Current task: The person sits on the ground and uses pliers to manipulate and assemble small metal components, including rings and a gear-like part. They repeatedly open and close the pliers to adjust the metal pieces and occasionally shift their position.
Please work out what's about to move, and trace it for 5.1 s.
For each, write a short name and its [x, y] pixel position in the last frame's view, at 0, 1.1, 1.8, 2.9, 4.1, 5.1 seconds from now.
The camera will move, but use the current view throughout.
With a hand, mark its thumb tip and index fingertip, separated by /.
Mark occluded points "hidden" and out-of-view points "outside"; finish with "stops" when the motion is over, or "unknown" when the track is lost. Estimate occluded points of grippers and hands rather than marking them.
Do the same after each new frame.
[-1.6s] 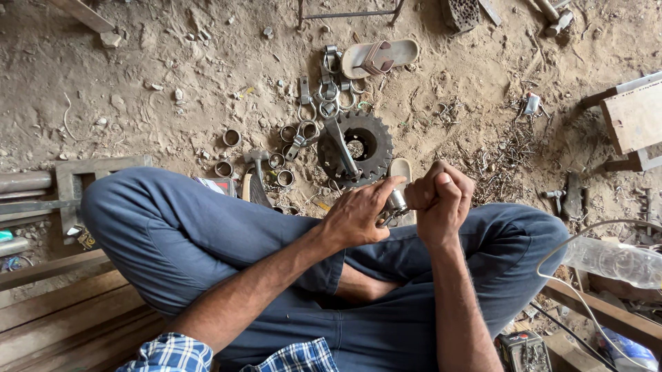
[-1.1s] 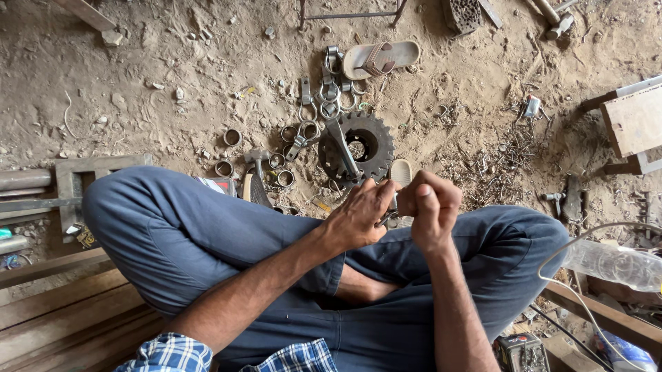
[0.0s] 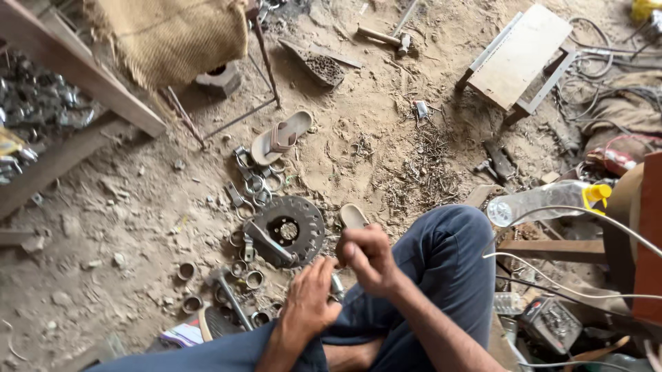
metal hook with bolted clamp: [335, 285] [301, 276] [278, 243] [337, 277] [271, 249] [280, 262]
small open-end wrench: hidden [358, 204] [340, 206] [349, 246] [306, 247] [323, 231]
left hand: [336, 298]/[334, 258] [297, 268]/[329, 258] [272, 246]/[284, 239] [318, 257]/[323, 278] [243, 243]/[261, 238] [263, 245]/[277, 255]
right hand: [345, 246]/[348, 264] [368, 190]/[357, 210] [352, 208]/[336, 203] [372, 190]/[369, 201] [300, 253]/[298, 246] [331, 232]/[324, 224]

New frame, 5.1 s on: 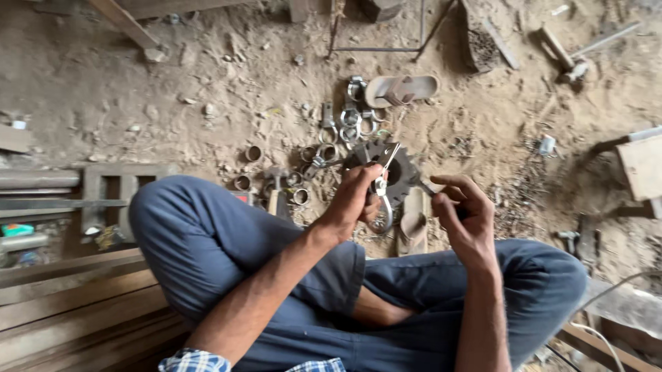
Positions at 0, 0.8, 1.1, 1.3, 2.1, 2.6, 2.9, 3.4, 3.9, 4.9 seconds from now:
metal hook with bolted clamp: [382, 191] [385, 210] [384, 210] [380, 212] [378, 219] [373, 208] [359, 195] [365, 188] [362, 187] [380, 221]
small open-end wrench: [430, 190] [419, 210] [416, 215] [413, 213] [411, 214] [399, 206] [381, 204] [382, 200] [373, 202] [407, 218]
left hand: [378, 167]/[380, 184] [384, 175]/[380, 203] [385, 182]/[390, 204] [386, 182]/[382, 209] [390, 191]/[391, 209] [371, 181]/[382, 200] [354, 172]/[362, 177] [354, 167]/[363, 175] [347, 163]/[360, 180] [383, 193]/[386, 217]
right hand: [438, 196]/[435, 185] [428, 212]/[429, 207] [428, 217]/[427, 212] [427, 217]/[426, 211] [414, 220]/[411, 217] [403, 205]/[401, 205] [384, 205]/[383, 204] [385, 199]/[382, 205] [379, 208]/[372, 217] [409, 218]/[410, 211]

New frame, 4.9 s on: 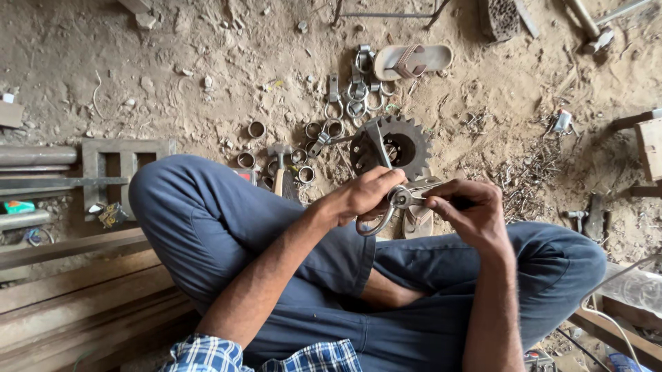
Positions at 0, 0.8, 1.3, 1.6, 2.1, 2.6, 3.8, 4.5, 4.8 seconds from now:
metal hook with bolted clamp: [394, 203] [387, 191] [376, 178] [376, 176] [400, 185] [402, 153] [435, 166] [430, 161] [432, 171]
small open-end wrench: [424, 200] [407, 189] [393, 189] [391, 187] [441, 166] [471, 139] [493, 153] [466, 152] [449, 170]
left hand: [399, 173]/[401, 198] [384, 163]/[381, 188] [358, 148]/[374, 168] [356, 145]/[373, 167] [400, 157]/[392, 185] [403, 152]/[405, 137] [432, 188]/[421, 173] [422, 166]/[420, 172] [429, 176]/[433, 170]
right hand: [427, 201]/[428, 193] [412, 185]/[419, 178] [399, 186]/[401, 190] [398, 186]/[398, 196] [454, 161]/[445, 173] [469, 155]/[464, 155] [472, 167]/[456, 173] [482, 171]/[481, 159] [470, 178]/[472, 168]

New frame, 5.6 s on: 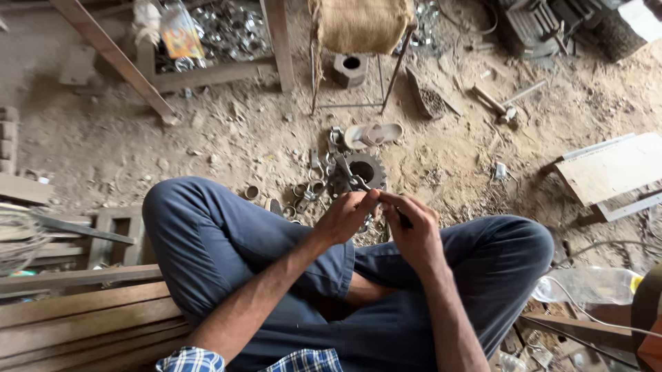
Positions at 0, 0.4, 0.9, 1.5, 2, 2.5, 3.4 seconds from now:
metal hook with bolted clamp: [367, 202] [346, 242] [342, 329] [346, 361] [359, 299] [357, 252] [316, 143]
small open-end wrench: [385, 205] [367, 259] [396, 370] outside [391, 318] [428, 213] [339, 141]
left hand: [375, 191]/[374, 212] [339, 220]/[347, 245] [366, 348]/[366, 338] [346, 347]/[365, 356] [369, 288]/[361, 315] [370, 216]/[373, 249] [331, 134]/[320, 137]
right hand: [388, 202]/[382, 190] [357, 262]/[355, 250] [378, 348]/[377, 346] outside/[360, 371] [376, 314]/[378, 302] [431, 215]/[418, 221] [338, 147]/[346, 145]

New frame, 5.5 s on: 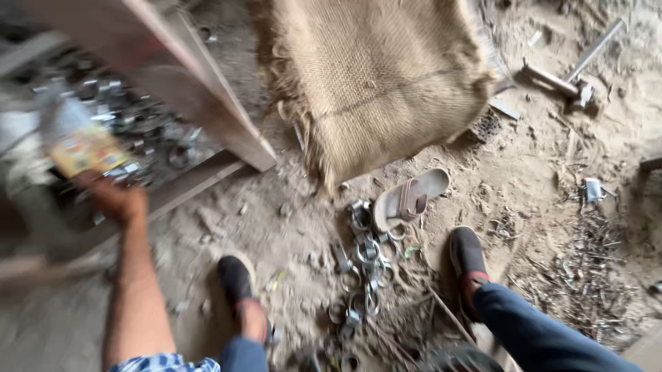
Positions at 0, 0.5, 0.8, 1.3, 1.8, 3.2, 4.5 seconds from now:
metal hook with bolted clamp: [95, 186] outside outside outside outside outside outside
left hand: [135, 159]/[103, 148] outside outside outside outside outside outside
right hand: outside/[437, 347] outside outside outside outside outside outside

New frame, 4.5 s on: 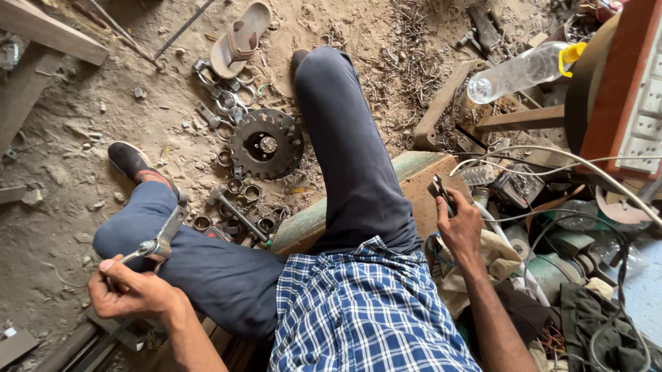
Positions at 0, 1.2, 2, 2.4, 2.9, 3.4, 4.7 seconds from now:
small open-end wrench: [444, 192] [441, 197] [437, 198] [440, 196] [439, 196] [430, 200] [433, 193]
right hand: [440, 200]/[443, 191] [429, 204]/[437, 199] [427, 203]/[435, 198] [428, 203]/[436, 197] [427, 201]/[436, 195] [427, 204]/[435, 195] [425, 196]/[435, 189]

